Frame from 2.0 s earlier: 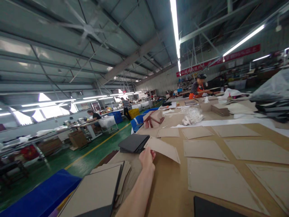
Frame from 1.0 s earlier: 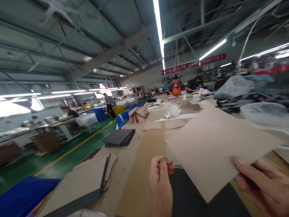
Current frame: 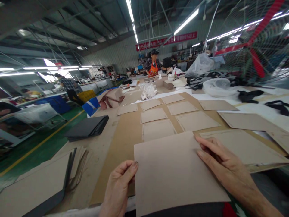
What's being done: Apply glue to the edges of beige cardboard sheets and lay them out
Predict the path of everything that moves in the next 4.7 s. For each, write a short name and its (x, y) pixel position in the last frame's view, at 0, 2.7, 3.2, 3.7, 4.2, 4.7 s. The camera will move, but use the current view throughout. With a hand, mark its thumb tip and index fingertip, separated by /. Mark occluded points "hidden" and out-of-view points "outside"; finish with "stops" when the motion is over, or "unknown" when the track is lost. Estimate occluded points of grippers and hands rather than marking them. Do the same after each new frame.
beige cardboard sheet: (176, 172) (168, 157) (168, 157) (168, 164) (176, 168) (178, 168)
black panel: (190, 211) (190, 211) (190, 211) (190, 211) (183, 184) (170, 140)
right hand: (200, 150)/(193, 139) (193, 151)/(189, 145) (192, 151)/(188, 145) (192, 158)/(177, 149) (196, 150)/(190, 147) (186, 140)/(186, 139)

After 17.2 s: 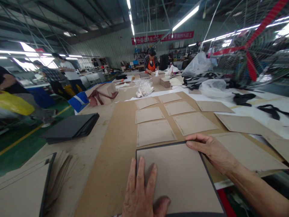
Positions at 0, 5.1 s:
beige cardboard sheet: (176, 179) (121, 108)
black panel: (208, 175) (121, 113)
left hand: (158, 194)/(155, 166) (131, 125)/(130, 127)

